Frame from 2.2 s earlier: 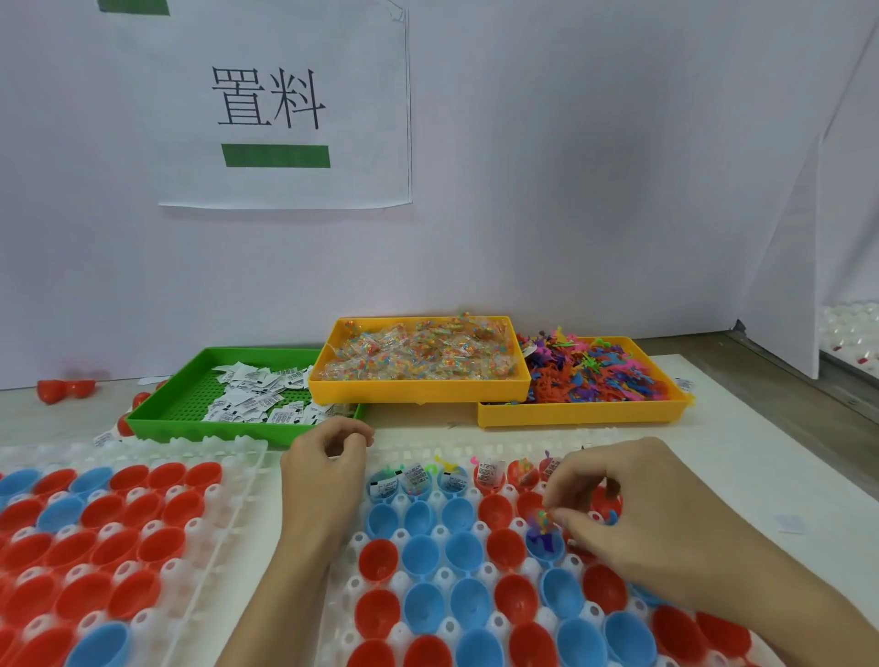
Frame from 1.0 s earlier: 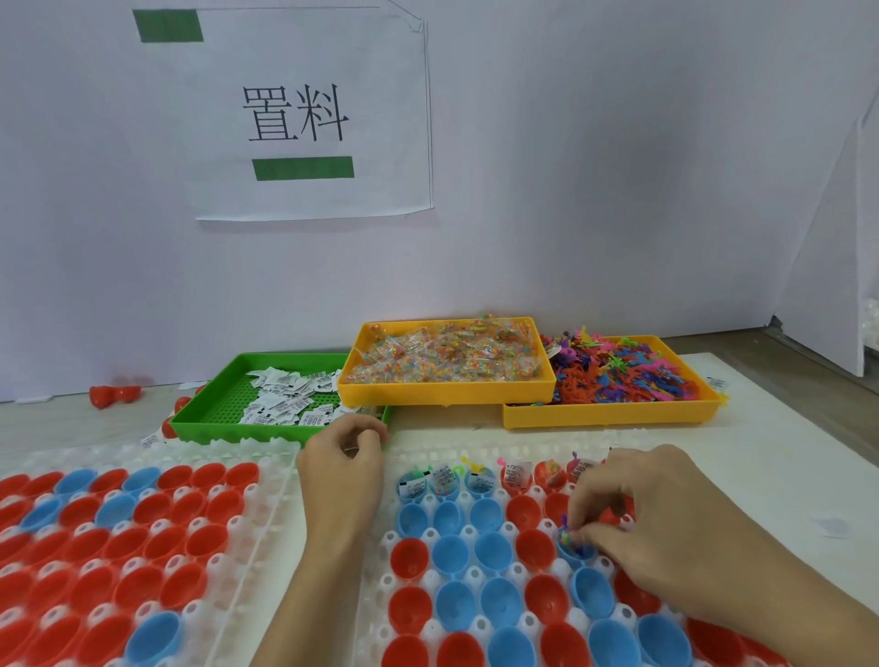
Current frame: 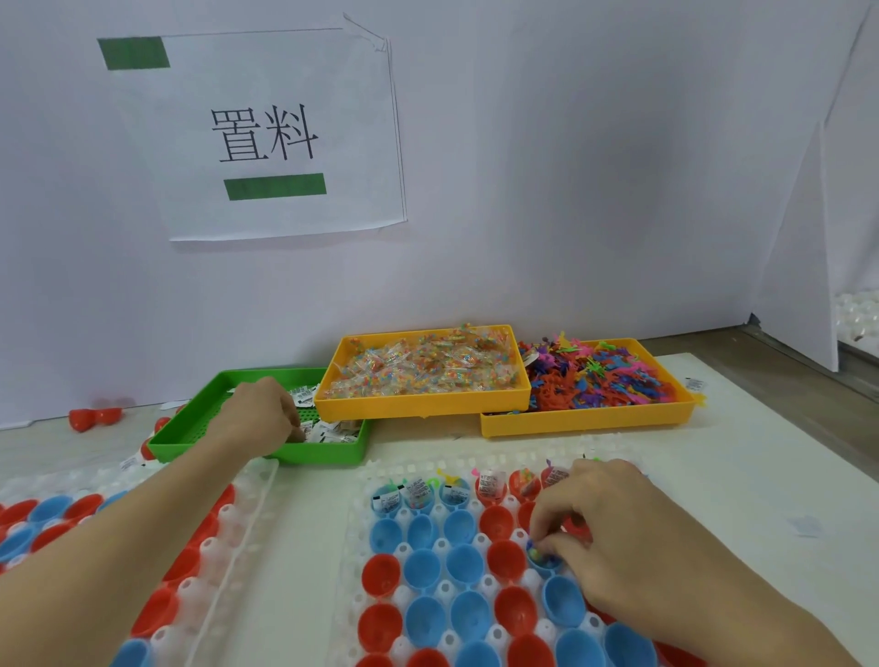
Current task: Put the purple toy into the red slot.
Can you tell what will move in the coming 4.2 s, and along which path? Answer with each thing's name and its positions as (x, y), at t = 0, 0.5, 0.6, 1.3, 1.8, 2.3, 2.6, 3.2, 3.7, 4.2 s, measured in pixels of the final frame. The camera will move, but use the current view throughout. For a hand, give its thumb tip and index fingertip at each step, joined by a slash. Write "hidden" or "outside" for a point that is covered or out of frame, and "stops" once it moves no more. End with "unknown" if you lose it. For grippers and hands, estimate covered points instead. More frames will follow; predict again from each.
white label: hidden hidden (435, 414) (528, 458) (559, 549) (550, 561) (544, 555) (550, 555) stops
left hand: (303, 436)/(299, 432) (350, 372)/(349, 380) (429, 399)/(431, 399) (497, 463)/(527, 464) (459, 439)/(483, 449) (463, 434)/(486, 439) (426, 425)/(450, 428) (341, 472)/(364, 451) (340, 469)/(366, 457) (340, 469)/(363, 462)
right hand: (531, 534)/(522, 545) (532, 498)/(524, 491) (525, 488)/(517, 472) (537, 460)/(537, 467) (562, 522)/(552, 542) (535, 538)/(523, 546) (537, 534)/(540, 546) (541, 549)/(539, 553) (612, 407)/(591, 417) (561, 367)/(567, 362)

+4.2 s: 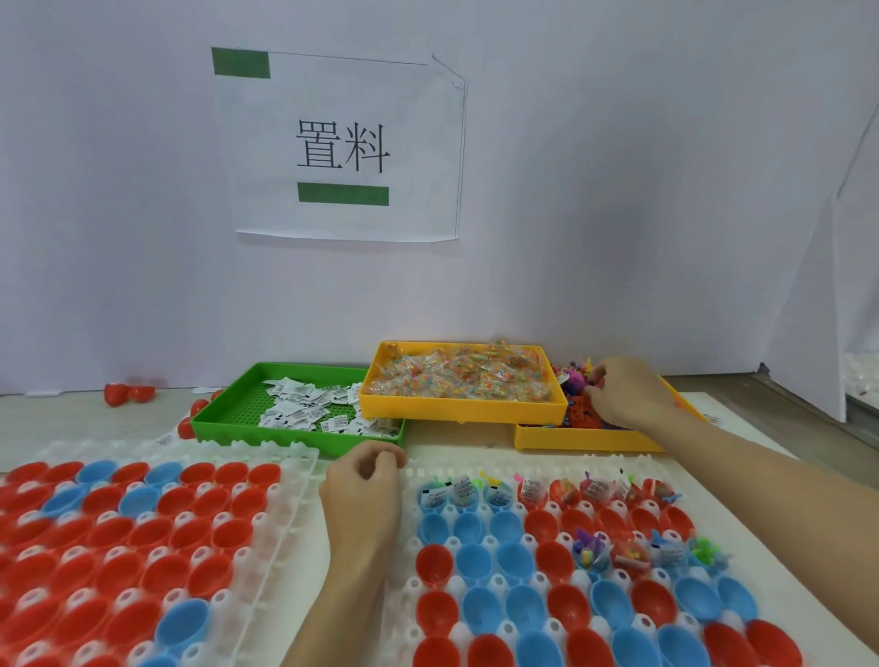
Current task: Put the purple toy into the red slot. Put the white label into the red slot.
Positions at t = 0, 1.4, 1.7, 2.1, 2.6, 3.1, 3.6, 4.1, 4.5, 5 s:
pink toy: hidden hidden hidden hidden (614, 377) (631, 447) (615, 473) (550, 470) (547, 549) (548, 550)
left hand: (384, 461)/(410, 455) (388, 461)/(413, 458) (388, 461)/(413, 458) (389, 462)/(414, 457) (388, 462)/(413, 457) (394, 453)/(420, 447) (631, 493)/(623, 476) (530, 451)/(554, 464) (536, 518)/(561, 530) (564, 507)/(574, 487)
right hand: (590, 390)/(594, 387) (608, 410)/(613, 405) (626, 395)/(627, 396) (624, 397)/(617, 384) (627, 372)/(623, 377) (646, 444)/(626, 426) (626, 476)/(615, 463) (631, 478)/(619, 468) (645, 468)/(633, 460) (648, 465)/(637, 455)

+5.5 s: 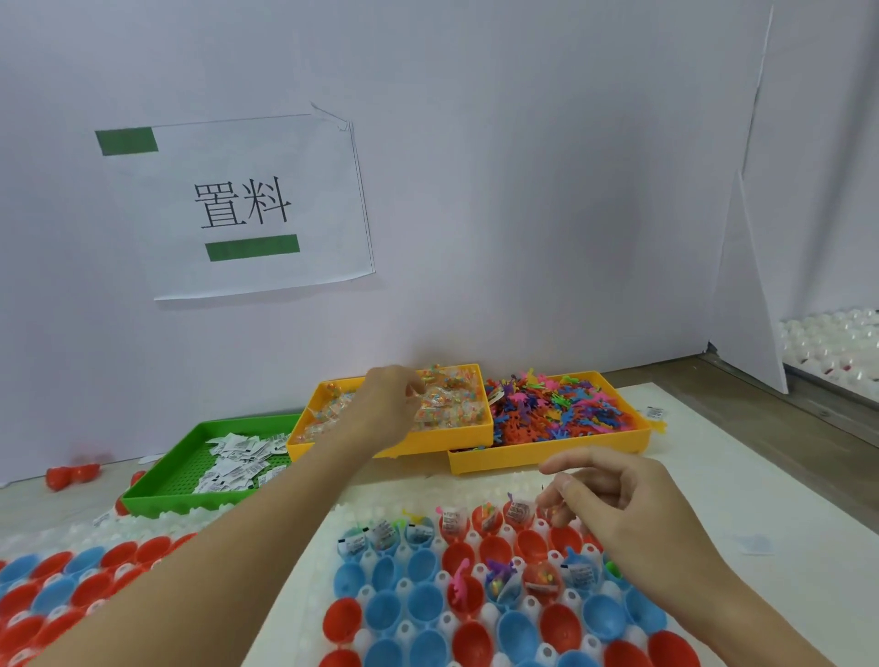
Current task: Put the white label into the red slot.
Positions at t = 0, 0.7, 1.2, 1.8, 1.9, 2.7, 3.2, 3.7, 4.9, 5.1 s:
clear packet of beads: hidden hidden (429, 391) (466, 549) (464, 556) (464, 598) (459, 591) stops
white label: hidden hidden hidden hidden hidden hidden hidden hidden (257, 407) (396, 452)
left hand: (413, 393)/(420, 386) (414, 375)/(405, 393) (436, 384)/(426, 396) (478, 533)/(472, 543) (477, 537)/(467, 544) (490, 571)/(471, 576) (485, 554)/(478, 558) (446, 527)/(435, 533) (252, 404)/(267, 403) (397, 445)/(394, 448)
right hand: (558, 478)/(538, 472) (558, 474)/(538, 470) (557, 476)/(539, 472) (552, 476)/(534, 472) (551, 477)/(533, 475) (551, 475)/(532, 454) (554, 474)/(535, 454) (559, 470)/(541, 458) (609, 461)/(589, 453) (589, 460)/(571, 450)

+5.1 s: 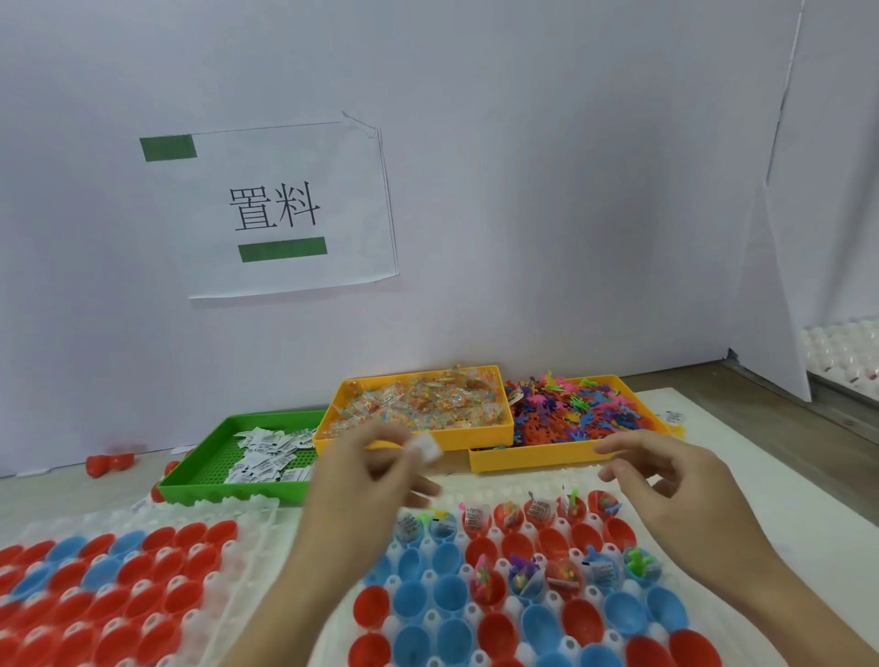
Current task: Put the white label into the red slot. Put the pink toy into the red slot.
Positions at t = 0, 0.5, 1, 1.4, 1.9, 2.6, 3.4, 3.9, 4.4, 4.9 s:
white label: (423, 448) (485, 462) (559, 479) (544, 526) (518, 547) (487, 572) (493, 580) stops
left hand: (425, 442)/(422, 445) (562, 499)/(571, 471) (573, 492)/(575, 485) (325, 504)/(350, 497) (302, 521)/(334, 507) (317, 521)/(339, 518) (313, 523)/(340, 517) (316, 522)/(341, 514) (321, 521)/(345, 515) (324, 518)/(346, 515)
right hand: (610, 461)/(593, 451) (578, 459)/(543, 470) (569, 485)/(556, 454) (541, 512)/(535, 507) (490, 574)/(462, 561) (477, 564)/(457, 576) (481, 567)/(464, 576) (542, 450)/(519, 450) (555, 424)/(556, 421) (551, 394)/(559, 398)

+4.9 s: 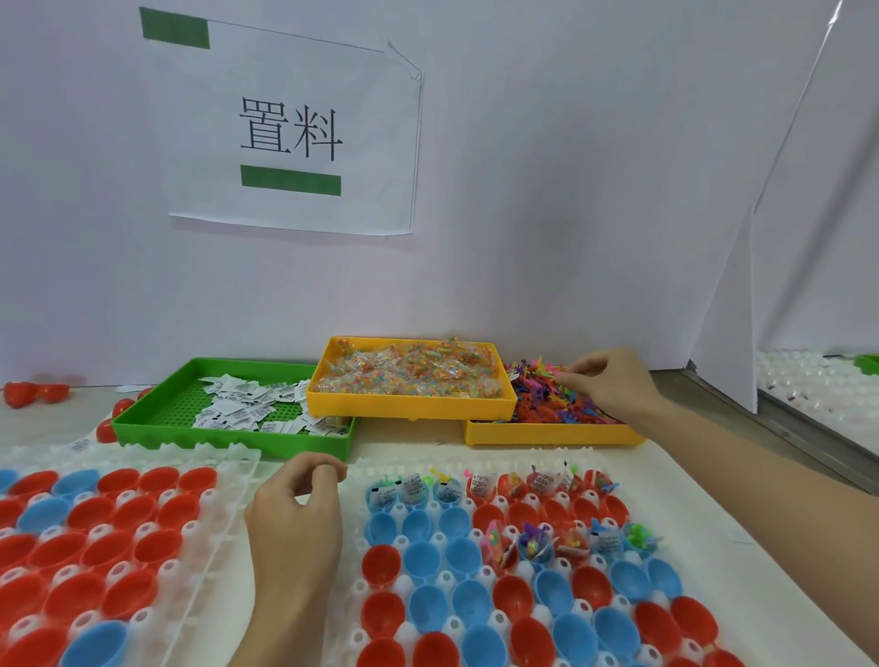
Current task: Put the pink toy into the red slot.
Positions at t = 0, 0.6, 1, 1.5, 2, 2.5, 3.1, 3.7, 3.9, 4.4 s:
red toy: (555, 374) (538, 376) (465, 498) (461, 550) (457, 551) (457, 551) (457, 551) (457, 551) hidden hidden
clear packet of beads: hidden hidden hidden hidden hidden (485, 365) (455, 477) (459, 540) (456, 549) (462, 556)
right hand: (553, 376)/(562, 380) (539, 380)/(528, 367) (461, 488)/(456, 488) (447, 531)/(443, 526) (482, 380)/(481, 374) (486, 375)/(494, 366) (450, 489)/(441, 477) (455, 545)/(449, 535) (454, 547)/(437, 536) (456, 539)/(441, 537)

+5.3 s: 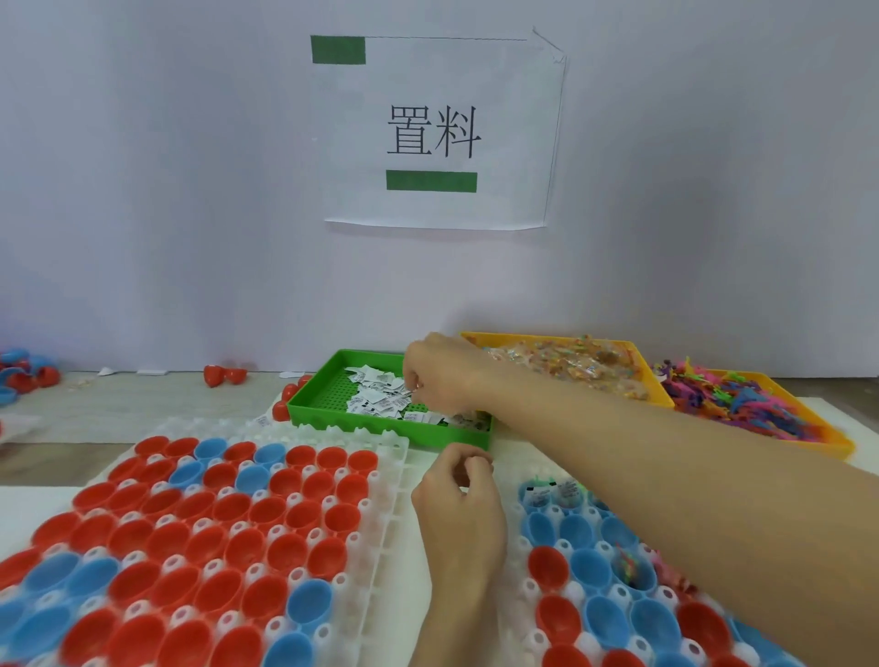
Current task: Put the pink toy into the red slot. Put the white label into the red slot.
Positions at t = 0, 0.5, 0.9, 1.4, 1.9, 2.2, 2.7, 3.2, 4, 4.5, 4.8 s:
white label: hidden hidden hidden (466, 384) (665, 523) (622, 554) (618, 562) (631, 572) stops
right hand: (418, 388)/(416, 390) (431, 406)/(423, 401) (421, 410)/(413, 393) (460, 397)/(459, 376) (645, 546)/(652, 512) (615, 574)/(618, 543) (617, 561)/(629, 553) (605, 547)/(605, 523) (759, 425)/(746, 433) (810, 453)/(777, 438) (815, 459)/(776, 430)

